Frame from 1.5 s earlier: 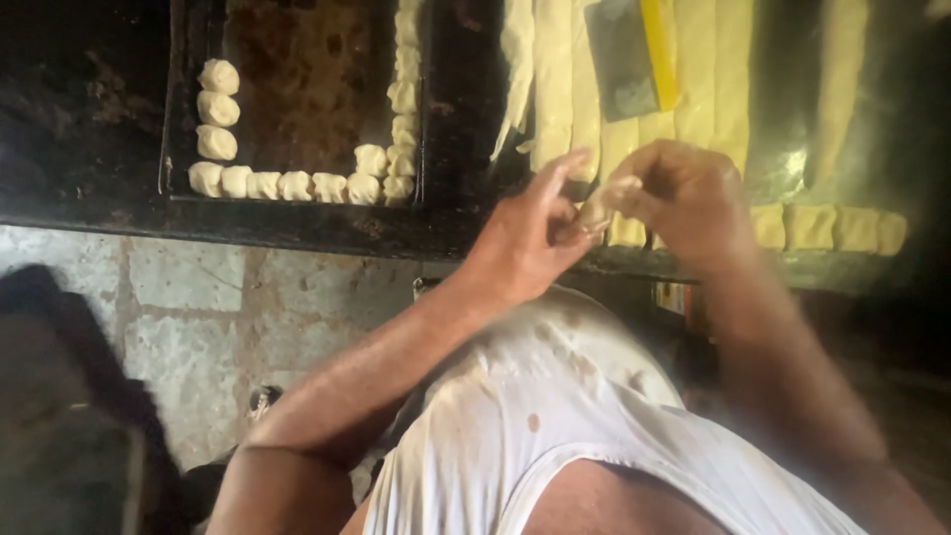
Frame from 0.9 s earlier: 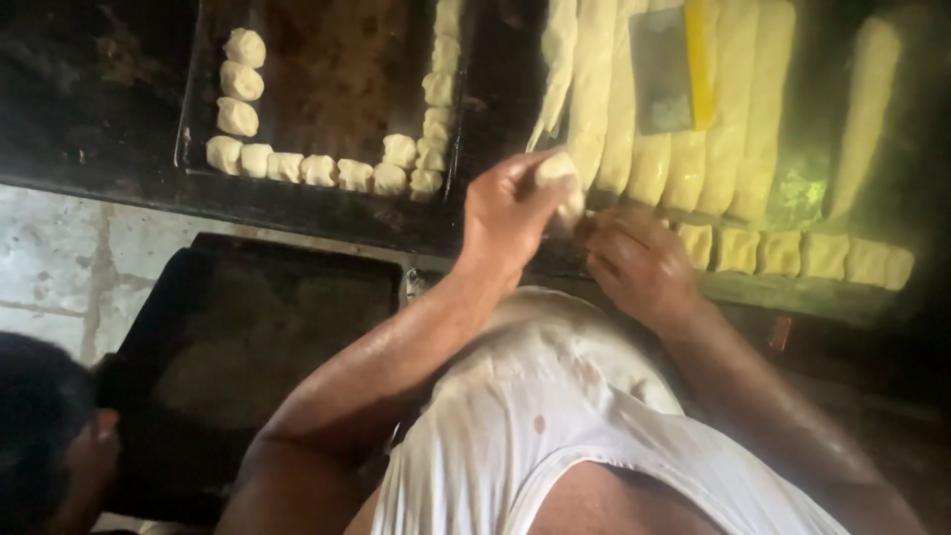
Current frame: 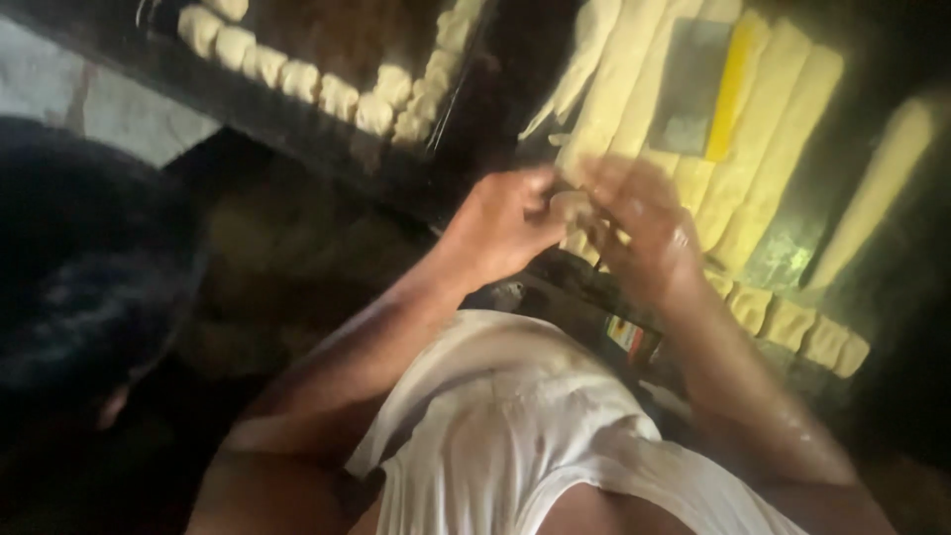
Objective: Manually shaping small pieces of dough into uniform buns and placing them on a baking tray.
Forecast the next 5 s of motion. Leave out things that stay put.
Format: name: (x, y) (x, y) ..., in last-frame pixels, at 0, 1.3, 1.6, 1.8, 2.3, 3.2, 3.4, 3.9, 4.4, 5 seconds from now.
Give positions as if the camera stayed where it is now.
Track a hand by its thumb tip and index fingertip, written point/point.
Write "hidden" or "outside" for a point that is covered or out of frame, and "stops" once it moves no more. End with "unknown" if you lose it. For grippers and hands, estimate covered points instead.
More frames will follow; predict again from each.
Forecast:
small dough piece: (572, 208) hidden hidden hidden hidden outside stops
small dough piece: hidden (147, 60) (147, 60) (147, 60) (147, 60) (456, 191) (431, 175) (483, 126) (474, 137) (476, 148)
left hand: (565, 218)/(558, 191) (424, 246)/(425, 221) (428, 251)/(436, 234) (433, 258)/(448, 231) (434, 245)/(443, 227) (489, 205)/(494, 195) (451, 183)/(452, 171) (511, 178)/(469, 59) (505, 161)/(521, 154) (523, 204)/(534, 183)
right hand: (580, 215)/(579, 185) outside outside unknown

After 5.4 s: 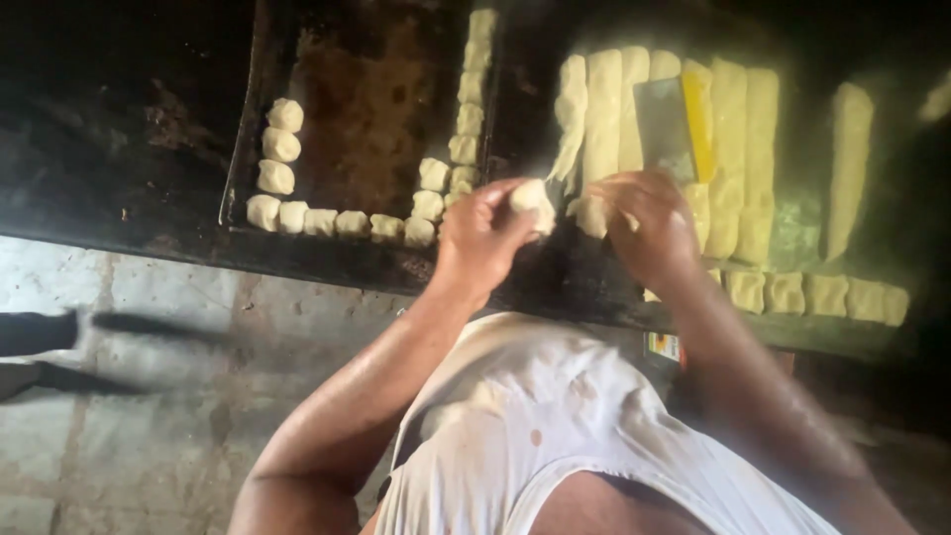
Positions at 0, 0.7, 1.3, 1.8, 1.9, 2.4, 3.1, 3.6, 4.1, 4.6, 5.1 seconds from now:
small dough piece: (532, 207) (494, 200) (537, 208) (542, 231) (534, 222) (524, 215) (446, 118) (494, 108) stops
small dough piece: (654, 290) hidden hidden hidden hidden hidden hidden (664, 263) (462, 150) (587, 184) (603, 198)
left hand: (538, 218)/(541, 190) (504, 199)/(506, 179) (555, 209)/(559, 197) (541, 223)/(523, 166) (532, 207)/(501, 139) (411, 179)/(393, 137) (462, 132)/(464, 129) (522, 185)/(521, 152) (470, 174)/(461, 158) (583, 212)/(586, 190) (595, 194)/(608, 200)
right hand: (604, 208)/(592, 197) (582, 178)/(573, 179) (576, 238)/(571, 228) (565, 227)/(559, 210) (555, 213)/(551, 205) (562, 216)/(565, 185) (655, 215)/(654, 204) (662, 280)/(675, 269) (589, 127)/(584, 118) (614, 191)/(616, 177) (597, 229)/(613, 202)

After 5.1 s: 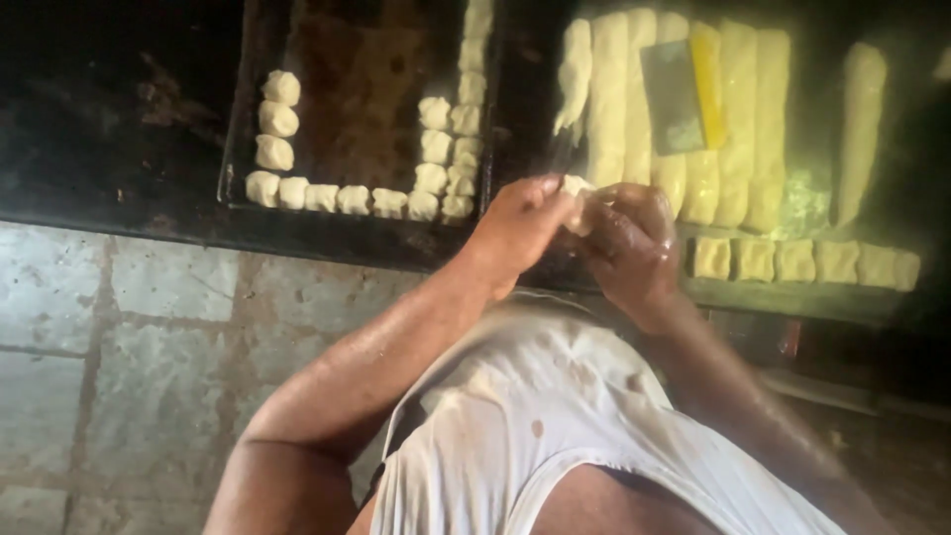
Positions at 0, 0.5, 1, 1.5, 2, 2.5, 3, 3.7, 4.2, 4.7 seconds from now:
small dough piece: (575, 201) (604, 204) (555, 179) (522, 174) (501, 175) (484, 87) (465, 92) (448, 74) stops
left hand: (574, 192)/(588, 197) (591, 222)/(570, 220) (573, 191)/(572, 172) (540, 176)/(551, 170) (502, 178)/(482, 124) (480, 93)/(487, 78) (463, 90)/(463, 81) (438, 106)/(434, 111) (437, 73)/(436, 62) (588, 210)/(588, 183)
right hand: (576, 228)/(591, 201) (606, 204)/(597, 186) (570, 227)/(580, 203) (557, 218)/(566, 194) (543, 164)/(536, 150) (617, 84)/(595, 76) (732, 220)/(721, 216) (731, 228)/(719, 220) (804, 222)/(791, 223) (706, 269)/(716, 260)

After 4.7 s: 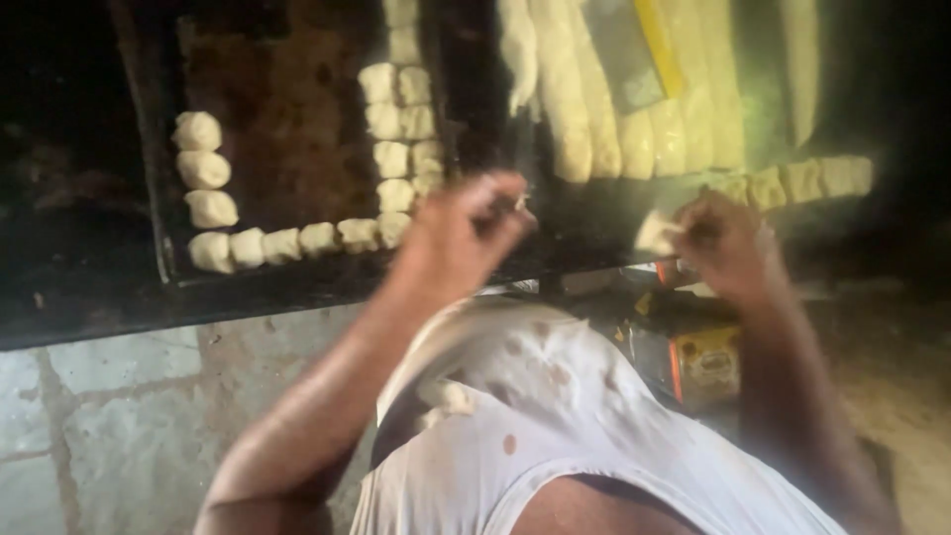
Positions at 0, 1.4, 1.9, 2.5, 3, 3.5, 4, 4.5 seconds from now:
small dough piece: (658, 233) (504, 207) (506, 225) (509, 220) (502, 232) (481, 220) (356, 58) (394, 47)
left hand: (520, 210)/(516, 180) (535, 208)/(527, 185) (513, 190)/(527, 180) (543, 231)/(518, 183) (514, 201)/(519, 181) (403, 183)/(371, 131) (309, 155)/(281, 116) (408, 38)/(419, 19)
right hand: (662, 233)/(671, 223) (543, 184)/(537, 163) (539, 222)/(534, 206) (552, 195)/(554, 178) (531, 213)/(531, 195) (522, 196)/(533, 190) (435, 67)/(434, 24) (565, 159)/(558, 144)

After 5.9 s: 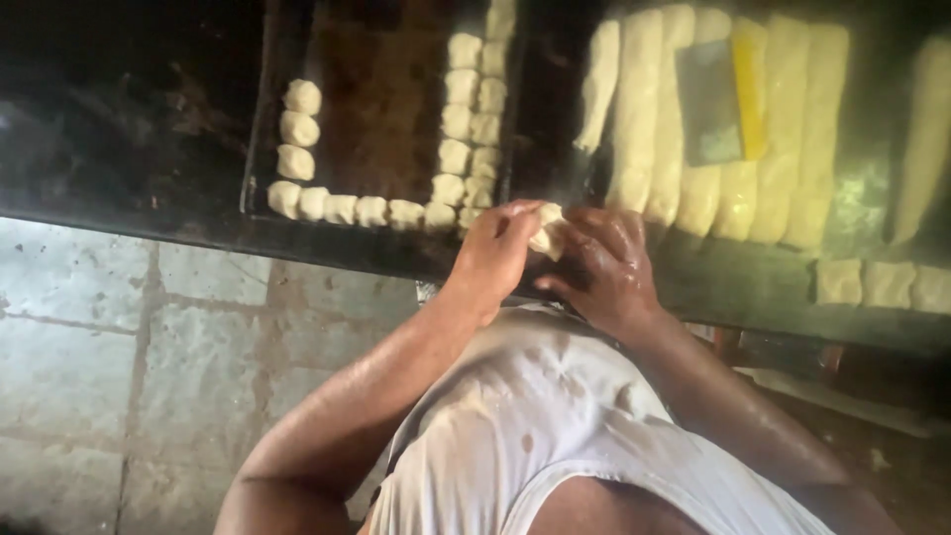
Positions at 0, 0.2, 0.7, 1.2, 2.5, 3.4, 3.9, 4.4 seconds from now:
small dough piece: (547, 230) (557, 238) (604, 235) (590, 237) (514, 16) (458, 45) (476, 33) (476, 33)
small dough piece: (838, 281) (838, 281) (838, 281) (838, 281) (838, 281) (838, 281) (785, 284) (479, 167)
left hand: (535, 221)/(547, 213) (554, 226)/(554, 218) (593, 255)/(600, 207) (581, 244)/(590, 235) (485, 110)/(485, 78) (436, 15)/(440, 18) (590, 202)/(593, 180) (493, 186)/(488, 165)
right hand: (553, 267)/(562, 236) (573, 261)/(578, 253) (608, 232)/(623, 215) (593, 241)/(590, 216) (595, 79)/(573, 67) (808, 301)/(807, 295) (762, 308)/(776, 295) (592, 128)/(591, 125)

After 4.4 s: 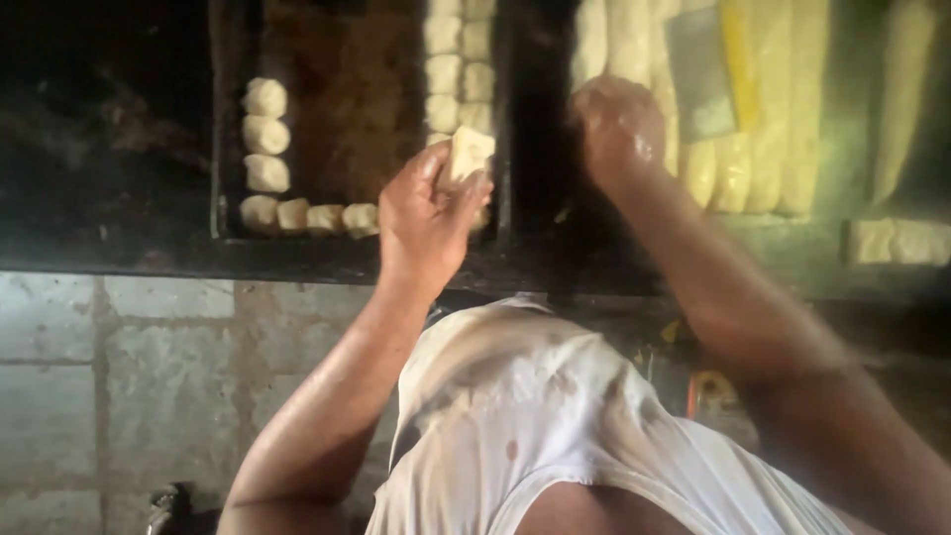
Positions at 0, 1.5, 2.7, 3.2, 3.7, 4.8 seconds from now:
small dough piece: (468, 156) (589, 228) (516, 204) (476, 95) outside outside
small dough piece: (872, 241) (872, 241) (872, 241) (872, 241) hidden (651, 257)
left hand: (481, 175)/(475, 152) (553, 218)/(538, 218) (538, 200)/(548, 192) (445, 190)/(435, 151) (415, 216)/(413, 200) (612, 273)/(618, 225)
right hand: (582, 108)/(581, 106) (638, 227)/(648, 214) (564, 188)/(552, 178) outside outside (664, 264)/(657, 230)

